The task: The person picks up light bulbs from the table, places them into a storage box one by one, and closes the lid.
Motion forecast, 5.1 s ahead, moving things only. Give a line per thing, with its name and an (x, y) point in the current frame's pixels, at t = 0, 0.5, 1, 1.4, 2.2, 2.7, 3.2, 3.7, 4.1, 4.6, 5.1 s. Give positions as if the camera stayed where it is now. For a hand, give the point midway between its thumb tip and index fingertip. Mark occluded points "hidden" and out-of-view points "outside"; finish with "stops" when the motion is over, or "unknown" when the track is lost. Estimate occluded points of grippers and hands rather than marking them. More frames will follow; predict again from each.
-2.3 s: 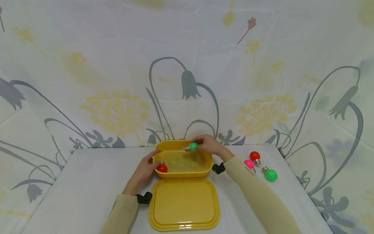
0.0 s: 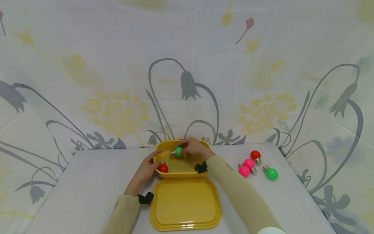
green light bulb: (178, 151) (177, 153) (175, 155) (173, 156) (170, 157) stops
right hand: (179, 150) (178, 152) (177, 152) (177, 152) (175, 153) (175, 152) (180, 145) (188, 143) (200, 145) (211, 146) (222, 149)

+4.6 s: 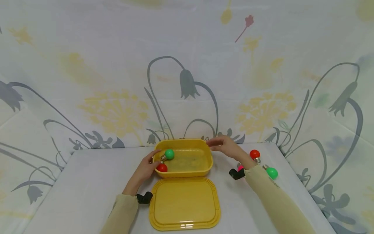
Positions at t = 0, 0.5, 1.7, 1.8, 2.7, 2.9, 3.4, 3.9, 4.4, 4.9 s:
right hand: (210, 145) (222, 148) (245, 162) (246, 162) (246, 166) (245, 167) (244, 168) (242, 169) (240, 172) (239, 173)

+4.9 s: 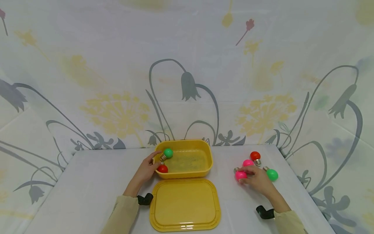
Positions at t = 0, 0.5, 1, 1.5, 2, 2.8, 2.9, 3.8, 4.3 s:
pink light bulb: (240, 175) (241, 177) (241, 176) (240, 175) (239, 174) (237, 174) (237, 174) (236, 173) (234, 170)
right hand: (240, 174) (240, 175) (241, 175) (241, 173) (240, 172) (238, 172) (238, 172) (237, 171) (235, 168)

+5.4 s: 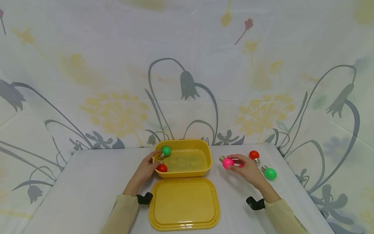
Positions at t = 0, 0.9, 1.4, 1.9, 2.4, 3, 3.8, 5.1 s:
pink light bulb: (227, 162) (222, 159) (220, 158) (216, 156) (210, 154) (203, 154) (196, 154) (188, 154)
right hand: (229, 162) (223, 158) (221, 157) (217, 156) (211, 153) (205, 154) (197, 154) (189, 153)

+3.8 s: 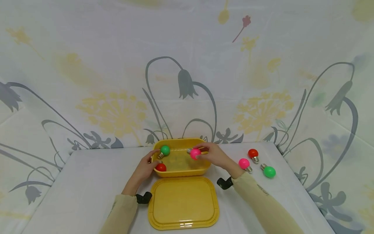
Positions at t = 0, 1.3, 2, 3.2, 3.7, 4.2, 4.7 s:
pink light bulb: (195, 153) (186, 153) (183, 151) stops
right hand: (196, 153) (188, 153) (185, 149) (184, 149) stops

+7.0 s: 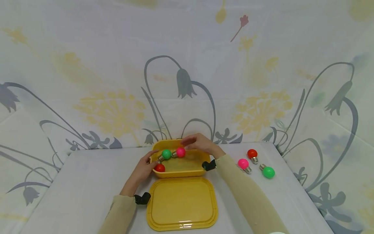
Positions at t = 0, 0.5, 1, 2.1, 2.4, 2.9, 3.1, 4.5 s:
right hand: (184, 145) (190, 142) (203, 143) (229, 150) (233, 152) (241, 154) (243, 154) (243, 164)

